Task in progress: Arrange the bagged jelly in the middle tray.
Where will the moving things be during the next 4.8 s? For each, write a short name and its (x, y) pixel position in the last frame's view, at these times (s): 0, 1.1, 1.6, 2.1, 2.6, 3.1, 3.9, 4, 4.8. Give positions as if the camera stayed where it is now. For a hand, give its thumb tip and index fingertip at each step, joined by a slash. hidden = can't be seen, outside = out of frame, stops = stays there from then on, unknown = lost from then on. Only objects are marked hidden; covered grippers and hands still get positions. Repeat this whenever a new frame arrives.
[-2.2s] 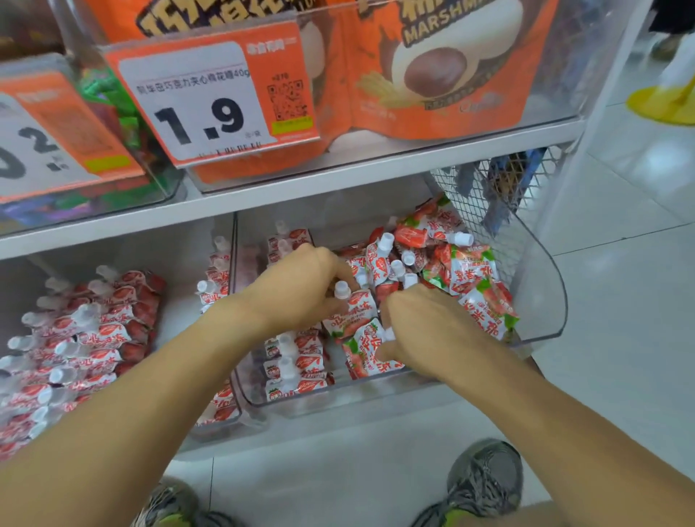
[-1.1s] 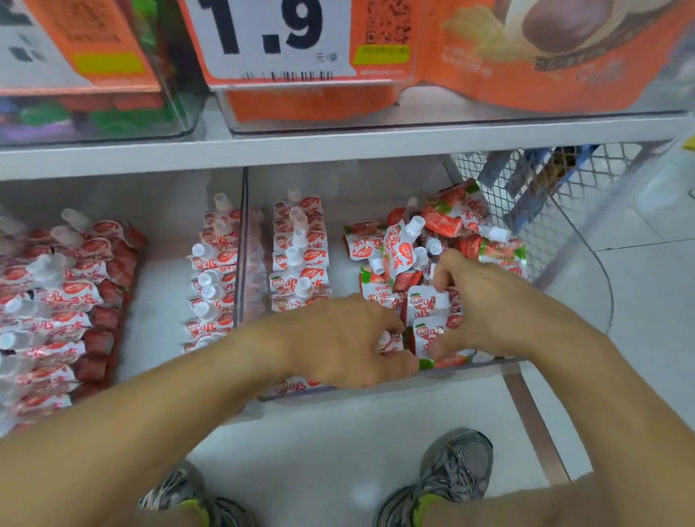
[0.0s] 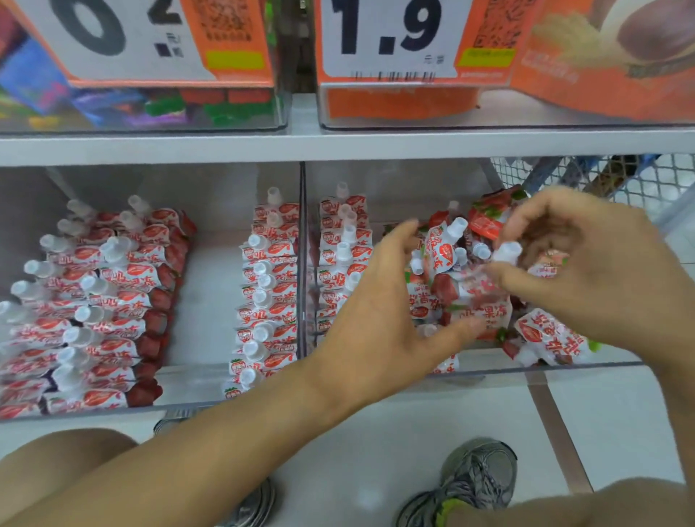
red and white jelly pouch: (476, 285) (412, 261) (352, 236) (357, 247) (355, 246) (354, 248) (352, 245) (355, 242) (412, 244)
red and white jelly pouch: hidden (437, 299) (392, 274) (388, 285) (387, 287) (388, 288) (386, 285) (387, 285) (420, 289)
red and white jelly pouch: hidden hidden hidden hidden hidden (456, 251) (418, 319) (416, 320) (407, 317)
red and white jelly pouch: hidden hidden hidden (519, 217) (508, 236) stops
left hand: (486, 321)/(429, 222) (441, 272)/(445, 261) (386, 266)/(397, 225) (386, 276)/(393, 236) (386, 273)/(397, 240) (383, 269)/(389, 240) (380, 264)/(396, 234) (381, 258)/(398, 228) (416, 239)/(418, 229)
right hand: (486, 270)/(506, 246) (432, 274)/(441, 269) (423, 293)/(422, 234) (504, 244)/(548, 195) (401, 295)/(418, 257) (433, 266)/(452, 226) (430, 328)/(412, 313) (432, 318)/(409, 307) (429, 301)/(446, 285)

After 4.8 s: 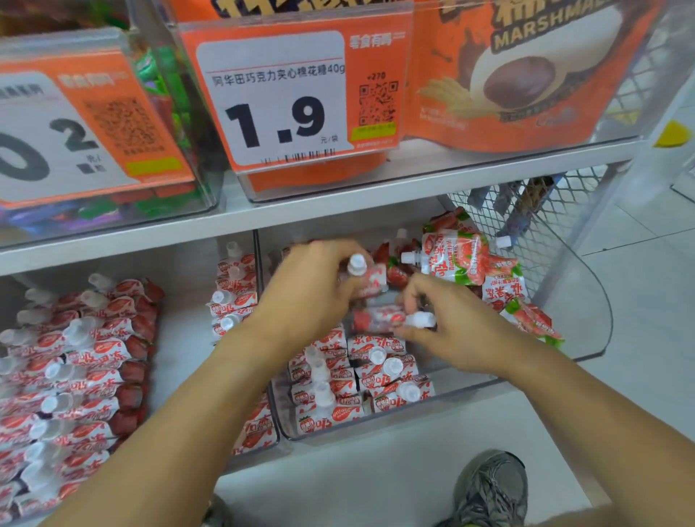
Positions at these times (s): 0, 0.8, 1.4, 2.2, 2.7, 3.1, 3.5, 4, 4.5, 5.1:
red and white jelly pouch: (367, 279) (362, 298) (364, 307) (366, 306) (366, 306) (366, 306) (366, 306) (366, 306) (366, 306) hidden
red and white jelly pouch: (386, 318) (368, 320) (370, 324) (373, 329) stops
red and white jelly pouch: (454, 256) (454, 256) (454, 256) (454, 256) (429, 314) (431, 337) stops
red and white jelly pouch: hidden hidden hidden (354, 280) (354, 280) (354, 280) (349, 274) (361, 248) (351, 280) (367, 310)
left hand: (368, 275)/(369, 265) (276, 305)/(275, 261) (267, 306)/(261, 266) (271, 303)/(264, 268) (275, 302)/(264, 272) (274, 305)/(264, 272) (278, 299)/(265, 270) (280, 296)/(263, 267) (279, 296)/(264, 262) (295, 278)/(284, 250)
right hand: (395, 330)/(407, 312) (369, 328)/(348, 275) (347, 324)/(340, 300) (372, 373)/(375, 306) (403, 332)/(402, 292) (345, 273)/(340, 242) (375, 286)/(353, 259) (366, 262)/(365, 238) (349, 284)/(342, 271) (399, 336)/(411, 274)

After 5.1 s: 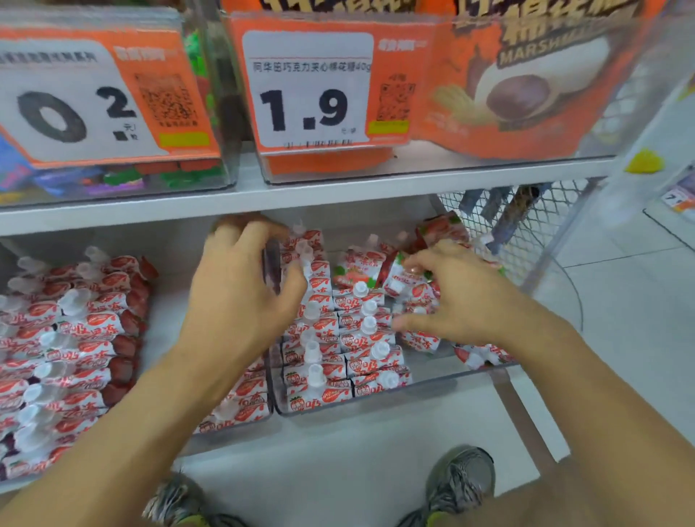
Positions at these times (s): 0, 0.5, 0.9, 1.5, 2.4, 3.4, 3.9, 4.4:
red and white jelly pouch: (419, 331) (432, 326) (415, 238) (349, 258) (347, 247) stops
red and white jelly pouch: (361, 267) (360, 268) (360, 282) (353, 281) stops
red and white jelly pouch: hidden hidden hidden hidden hidden (388, 256) (405, 212) (359, 229)
left hand: (297, 261)/(288, 235) (379, 260)/(378, 227) (362, 282)/(361, 273) (272, 288)/(279, 244) (296, 280)/(300, 265) (299, 279)/(300, 267) stops
right hand: (390, 324)/(404, 268) (425, 317)/(430, 301) (418, 228)/(426, 225) (340, 242)/(344, 237) (376, 257)/(387, 231) (375, 285)/(402, 240) (403, 220)/(412, 207) (358, 232)/(364, 211)

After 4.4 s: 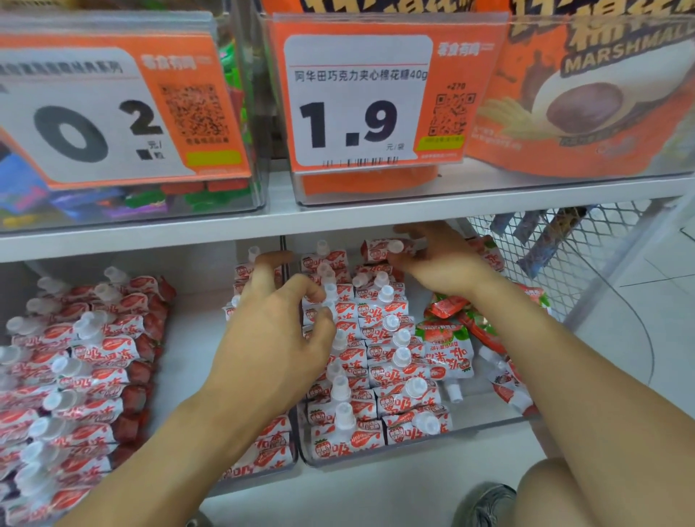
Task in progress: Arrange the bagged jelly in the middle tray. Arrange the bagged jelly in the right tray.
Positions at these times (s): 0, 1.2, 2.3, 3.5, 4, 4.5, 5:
red and white jelly pouch: (388, 250) (369, 256) (361, 256) (360, 263) (366, 258) stops
red and white jelly pouch: hidden hidden hidden hidden hidden (506, 322) (471, 308)
left hand: (331, 302)/(328, 291) (330, 303)/(326, 292) (325, 306)/(325, 295) (325, 313)/(323, 297) (444, 342)/(425, 308) (466, 368)/(457, 327) (497, 345)/(458, 306)
right hand: (386, 254)/(392, 231) (369, 232)/(369, 249) (364, 239)/(368, 241) (373, 260)/(360, 269) (441, 332)/(428, 311) (523, 403)/(486, 291) (467, 335)/(462, 269)

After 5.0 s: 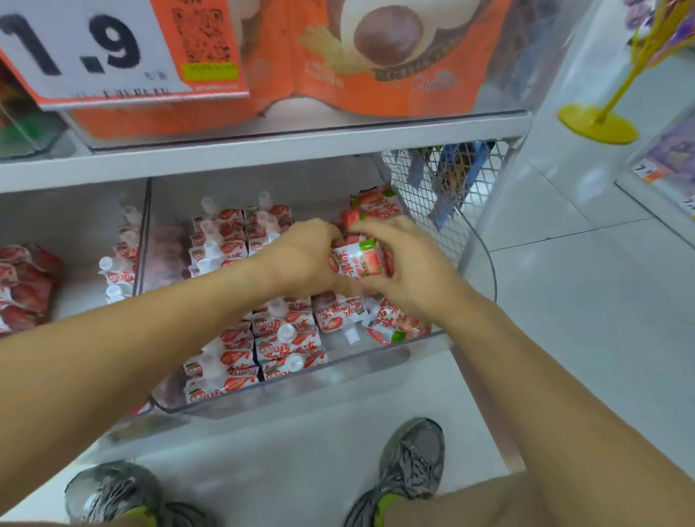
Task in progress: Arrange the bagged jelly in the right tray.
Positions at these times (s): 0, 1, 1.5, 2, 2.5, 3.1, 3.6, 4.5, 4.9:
red and white jelly pouch: (396, 324) (392, 311) (428, 343) stops
red and white jelly pouch: (358, 259) (320, 265) (403, 263) (426, 313) (428, 325) (411, 329) (420, 331) stops
red and white jelly pouch: hidden hidden hidden (429, 245) (429, 245) (420, 251) (413, 286) (403, 291) (403, 301)
red and white jelly pouch: hidden hidden hidden (377, 251) (377, 251) (377, 251) (377, 251) (342, 270) (356, 234)
left hand: (373, 292)/(348, 258) (310, 282)/(309, 248) (406, 272)/(379, 263) (421, 316)/(441, 305) (424, 340)/(443, 320) (414, 264)/(403, 248) (395, 256)/(403, 246) (335, 291)/(356, 258) (363, 244)/(362, 216)
right hand: (353, 285)/(349, 221) (396, 332)/(400, 298) (453, 303)/(424, 307) (482, 307)/(474, 259) (418, 311)/(480, 247) (451, 345)/(428, 324) (413, 300)/(426, 284) (443, 299)/(421, 276) (429, 302)/(414, 299)

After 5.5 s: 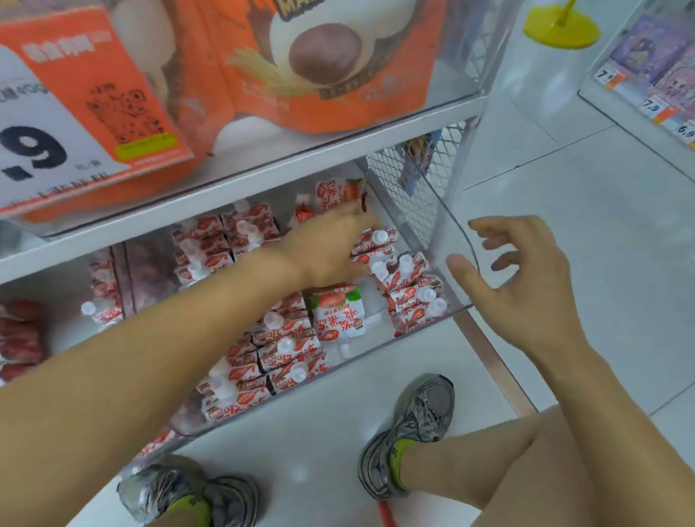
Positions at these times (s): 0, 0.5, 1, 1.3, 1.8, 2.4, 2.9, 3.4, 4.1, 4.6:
red and white jelly pouch: (374, 242) (384, 244) (395, 245) (403, 248) (393, 249) (399, 259) (400, 253) (401, 254) (401, 254) hidden
red and white jelly pouch: (337, 313) (337, 313) (337, 313) (337, 313) (337, 313) (337, 313) (337, 313) (337, 313) (351, 315) (379, 289)
left hand: (371, 272)/(382, 222) (368, 244)/(367, 230) (348, 244)/(377, 224) (392, 270)/(386, 232) (392, 273)/(385, 223) (379, 301)/(412, 244) (389, 284)/(415, 229) (377, 291)/(395, 211) (342, 340)/(354, 290) (404, 317)/(360, 283)
right hand: (453, 258)/(470, 224) (433, 254)/(431, 227) (427, 258)/(431, 238) (429, 255)/(431, 236) (434, 258)/(435, 242) (440, 254)/(436, 241) (440, 249)/(435, 238) (441, 250)/(434, 238) (441, 250)/(436, 239) (383, 336)/(394, 268)

